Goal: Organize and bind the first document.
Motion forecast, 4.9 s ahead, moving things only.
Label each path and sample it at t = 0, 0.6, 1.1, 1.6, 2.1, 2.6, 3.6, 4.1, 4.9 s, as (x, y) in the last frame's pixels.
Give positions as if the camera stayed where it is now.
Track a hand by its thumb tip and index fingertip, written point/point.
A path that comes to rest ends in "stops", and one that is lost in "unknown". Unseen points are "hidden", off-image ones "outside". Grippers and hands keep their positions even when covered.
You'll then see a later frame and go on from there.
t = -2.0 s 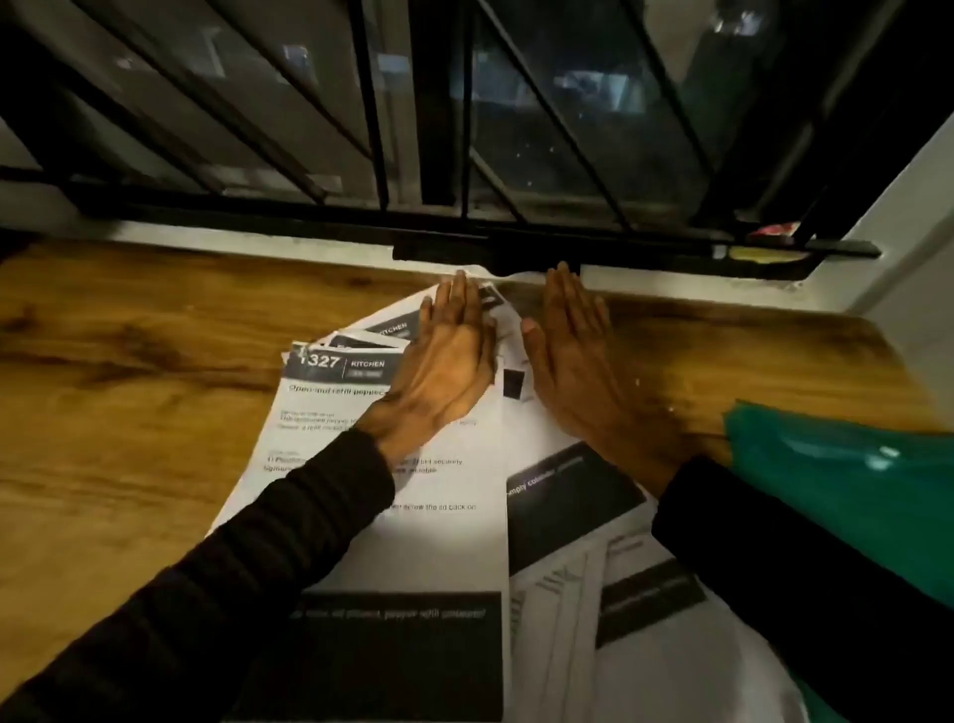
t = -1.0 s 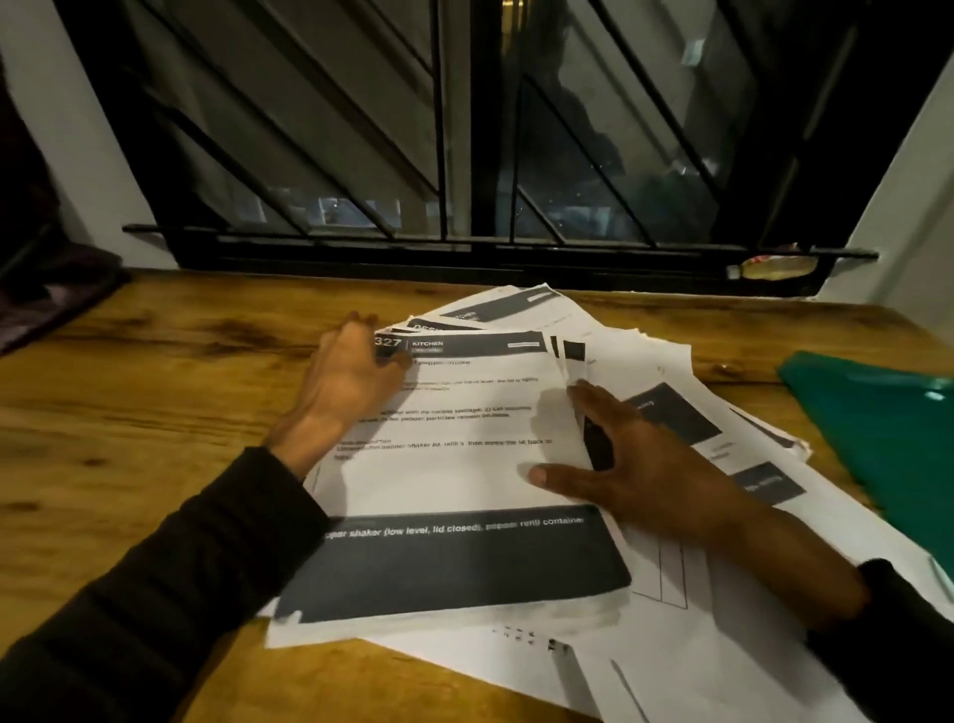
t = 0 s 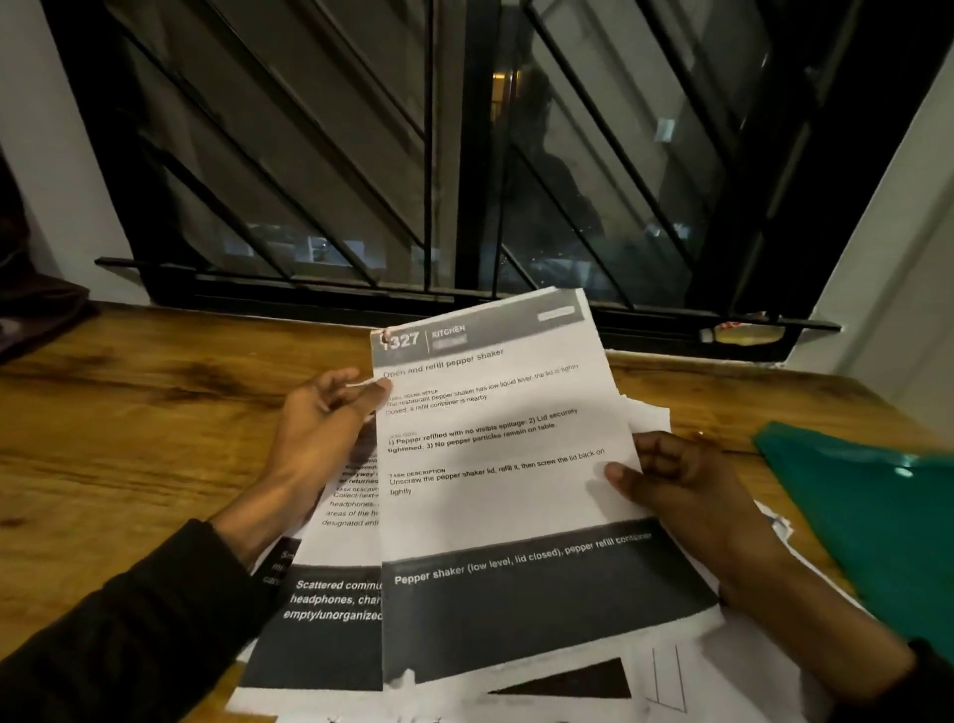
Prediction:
1327 pepper shaker sheet: (514, 462) (510, 479) (621, 416) (712, 364) (696, 388) (763, 360) (621, 370) (747, 374) (485, 478)
2936 bedroom sheet: (340, 529) (340, 529) (420, 519) (431, 489) (400, 467) (332, 433) (386, 484) (420, 473) (308, 669)
left hand: (385, 390)/(374, 371) (397, 401)/(402, 394) (395, 414)/(379, 385) (351, 394)/(352, 384) (314, 377)/(314, 369) (235, 369)/(232, 362) (307, 364)/(306, 361) (293, 338)/(288, 338) (362, 349)/(402, 375)
right hand: (605, 468)/(603, 447) (598, 467)/(593, 448) (704, 425)/(702, 422) (781, 401)/(780, 389) (782, 405)/(781, 399) (832, 403)/(830, 396) (719, 397)/(715, 388) (830, 407)/(839, 421) (591, 445)/(613, 417)

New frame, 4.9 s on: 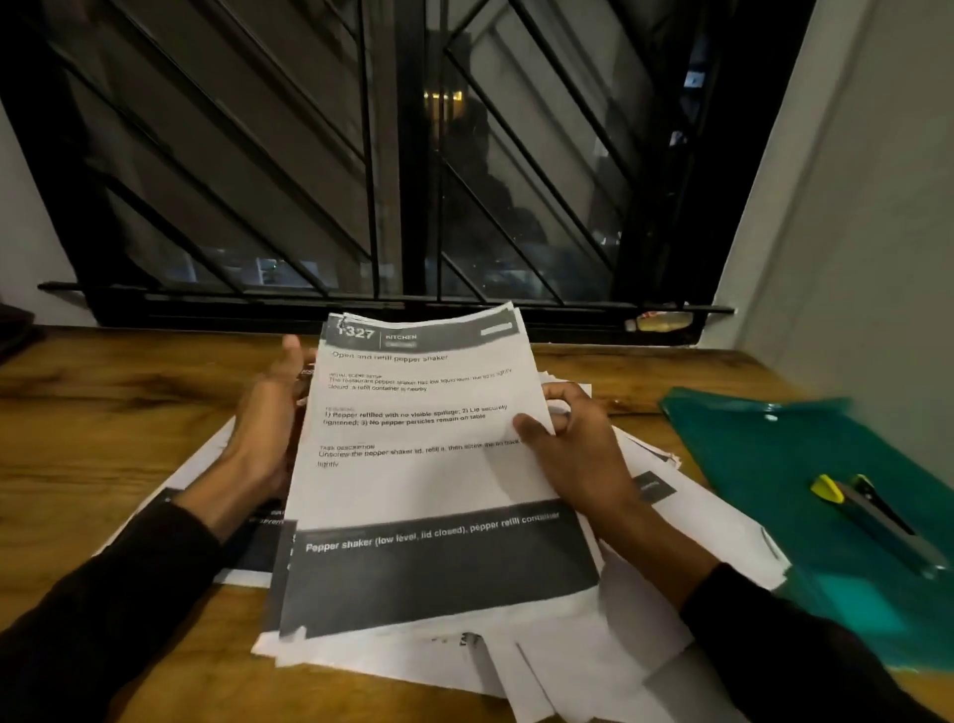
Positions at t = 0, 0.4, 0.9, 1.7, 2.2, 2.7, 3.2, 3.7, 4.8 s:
1327 pepper shaker sheet: (429, 447) (350, 433) (346, 447) (384, 467) (362, 433) (355, 427) (360, 428) (350, 416) (363, 429)
3793 frozen food sheet: (686, 522) (686, 522) (643, 527) (648, 414) (687, 327) (570, 422) (576, 437) (318, 633) (318, 633)
sheet with short text and narrow black bars: hidden hidden hidden hidden hidden hidden hidden (650, 550) (647, 453)
left hand: (314, 343)/(351, 365) (303, 395)/(312, 376) (305, 405)/(311, 383) (339, 406)/(348, 380) (314, 389)/(331, 366) (307, 386)/(324, 363) (309, 389)/(325, 365) (300, 383)/(322, 366) (308, 393)/(328, 378)
right hand: (513, 407)/(530, 384) (610, 427)/(629, 435) (594, 420)/(600, 427) (697, 347)/(692, 359) (805, 299)/(796, 298) (639, 372)/(630, 371) (631, 382)/(623, 387) (568, 404)/(563, 412) (673, 390)/(672, 400)

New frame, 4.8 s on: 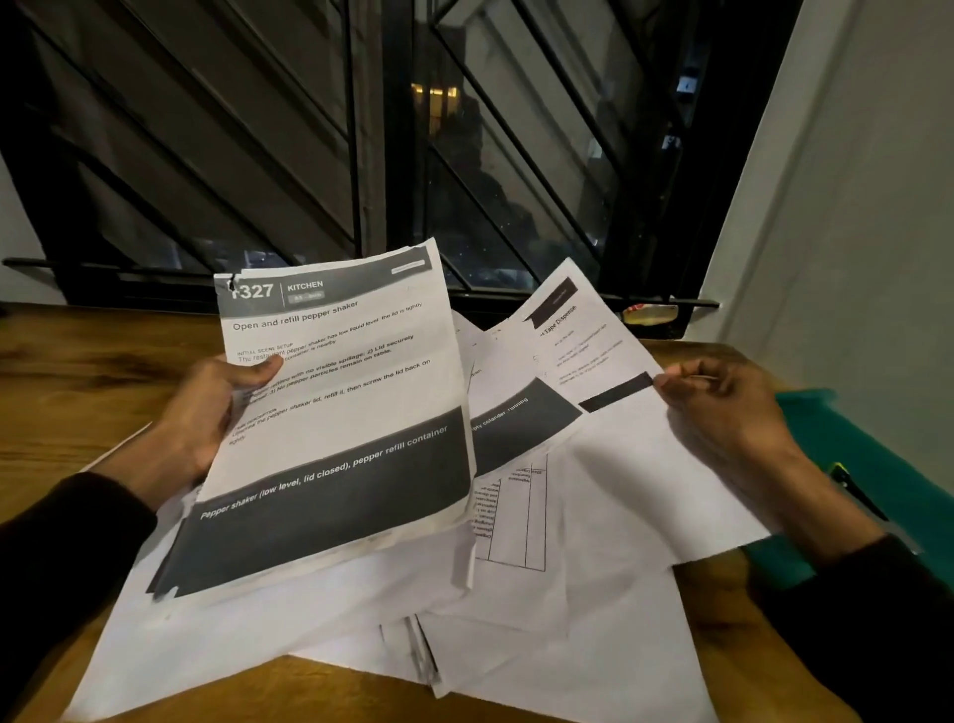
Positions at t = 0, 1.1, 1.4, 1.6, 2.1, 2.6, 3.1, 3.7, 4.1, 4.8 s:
1327 pepper shaker sheet: (340, 410) (340, 406) (335, 404) (337, 404) (345, 410) (341, 406) (333, 401) (332, 398) (324, 393) (345, 415)
sheet with short text and narrow black bars: (626, 432) (636, 442) (620, 465) (669, 540) stops
sheet with printed table: (510, 519) (510, 519) (510, 519) (510, 519) (540, 486) (638, 368) (563, 388) (536, 399) (483, 445) (483, 445)
network cable task sheet: hidden hidden hidden hidden hidden (534, 493) (534, 493) (534, 493) (534, 493) (573, 448)
right hand: (654, 374)/(653, 383) (651, 394)/(648, 398) (606, 413)/(611, 417) (542, 448)/(555, 449) (578, 431)/(587, 375) (696, 372)/(692, 374) (631, 402)/(622, 396) (604, 415)/(584, 402) (592, 455)/(604, 469) (626, 462)/(622, 443)

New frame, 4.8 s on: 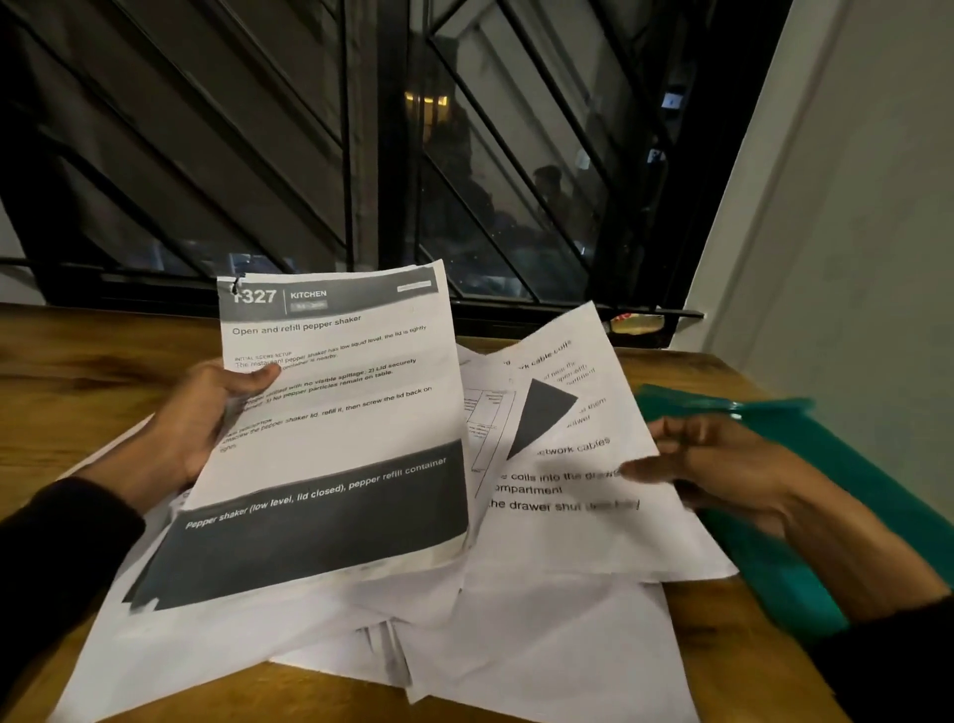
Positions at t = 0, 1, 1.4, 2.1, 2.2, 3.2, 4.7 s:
1327 pepper shaker sheet: (335, 420) (322, 407) (304, 390) (247, 361) (260, 364) (317, 404) (307, 398)
sheet with short text and narrow black bars: (662, 545) (662, 545) (662, 545) (662, 545) (662, 545) (537, 483) (560, 476)
network cable task sheet: (566, 455) (626, 351) (742, 293) (520, 411) (448, 452) (170, 519) (170, 519)
mostly blank required props sheet: (559, 656) (559, 656) (559, 656) (559, 656) (559, 656) (473, 644) (814, 448)
left hand: (278, 379)/(300, 364) (258, 362)/(269, 360) (256, 362)/(277, 347) (199, 355)/(221, 340) (207, 355)/(228, 342) (266, 375)/(292, 360) (265, 370)/(289, 362)
right hand: (615, 469)/(611, 450) (666, 406)/(673, 378) (769, 369)/(775, 350) (616, 429)/(610, 409) (563, 453)/(551, 423) (558, 489)/(541, 432) (805, 360)/(800, 370)

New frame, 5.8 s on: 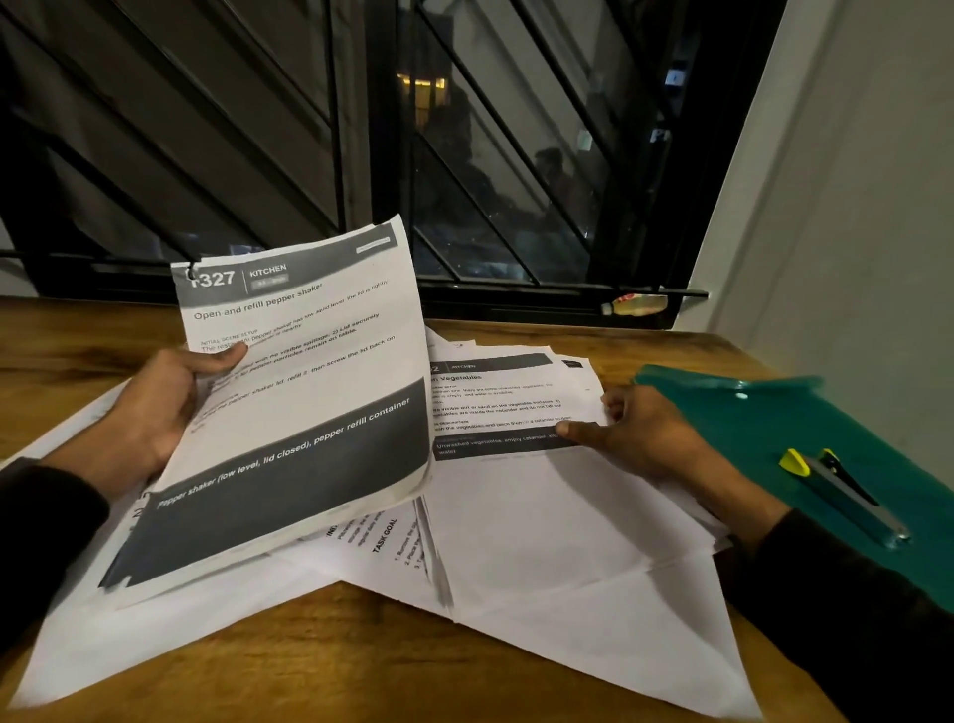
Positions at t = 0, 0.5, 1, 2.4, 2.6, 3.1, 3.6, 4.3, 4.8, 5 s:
1327 pepper shaker sheet: (306, 380) (307, 386) (306, 383) (371, 401) (358, 415) (327, 409) (331, 410) (326, 402) (341, 423) (321, 406)
vegetables task sheet: (522, 470) (525, 467) (553, 432) (541, 450) (515, 508) (488, 500) (489, 511) (484, 503) hidden hidden
formula milk kitchen sheet: hidden hidden hidden hidden (552, 470) (545, 442) (556, 423) (563, 340) (489, 431) (470, 434)
sheet with fine print and two black bars: hidden hidden hidden hidden hidden hidden hidden (588, 509) (588, 509) (546, 456)
left hand: (257, 360)/(279, 358) (256, 361)/(279, 354) (250, 360)/(278, 351) (291, 352)/(309, 331) (284, 358)/(291, 320) (259, 361)/(258, 317) (261, 362)/(267, 327) (258, 357)/(268, 335) (271, 367)/(280, 343) (250, 363)/(262, 336)
right hand: (555, 423)/(590, 419) (557, 434)/(596, 416) (606, 386)/(616, 374) (528, 374)/(519, 376) (529, 372)/(513, 384) (581, 420)/(598, 395) (604, 395)/(623, 397) (641, 348)/(641, 347) (500, 406)/(466, 400) (576, 399)/(586, 386)

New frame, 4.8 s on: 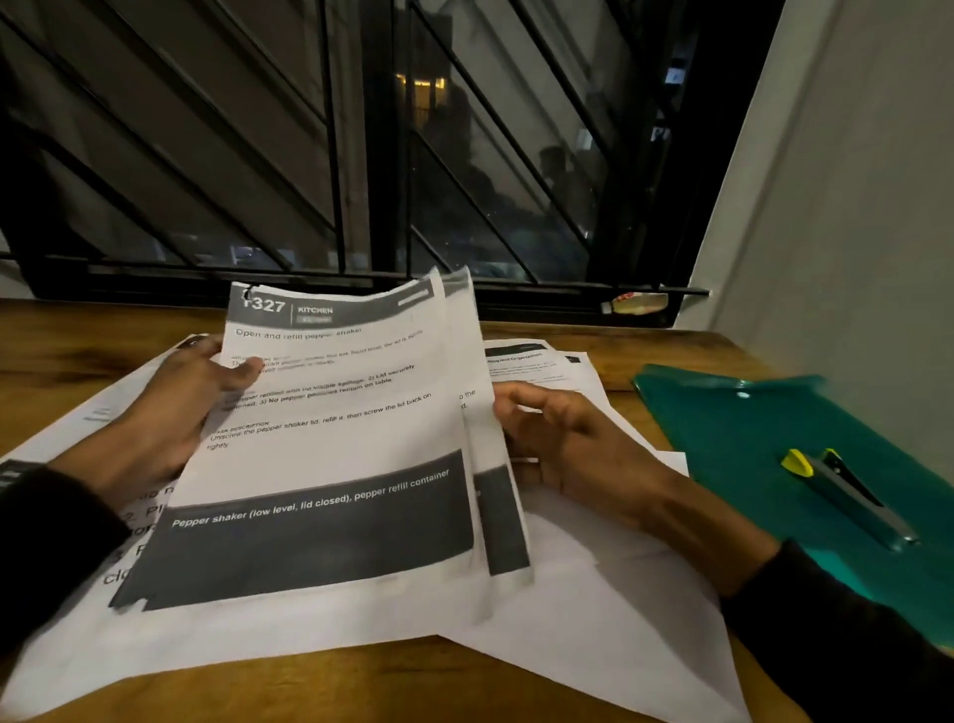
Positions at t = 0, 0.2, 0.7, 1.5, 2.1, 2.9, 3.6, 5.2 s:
1327 pepper shaker sheet: (335, 425) (315, 407) (312, 407) (292, 373) (339, 399) (340, 414) (331, 389) (178, 317)
formula milk kitchen sheet: (484, 432) (466, 435) (466, 435) (448, 485) (424, 575) (426, 575) (407, 596) (304, 406)
sheet with fine print and two black bars: (566, 514) (542, 458) (545, 452) (680, 305) (509, 427) (480, 411) (458, 317) hidden
charging inspection text sheet: hidden hidden hidden (524, 440) (524, 440) (539, 448) (534, 377) (350, 336)
mostly blank required props sheet: (581, 619) (581, 619) (581, 619) (581, 619) (581, 619) (581, 619) (581, 619) (400, 569)
left hand: (263, 368)/(272, 344) (242, 364)/(254, 337) (242, 363)/(253, 336) (217, 355)/(232, 320) (253, 351)/(264, 324) (266, 366)/(264, 337) (256, 354)/(265, 333) (103, 333)/(114, 334)
right hand: (494, 406)/(460, 400) (573, 399)/(584, 386) (587, 425)/(600, 413) (754, 346)/(755, 337) (526, 407)/(508, 383) (534, 448)/(568, 401) (597, 377)/(591, 369) (486, 469)/(512, 471)

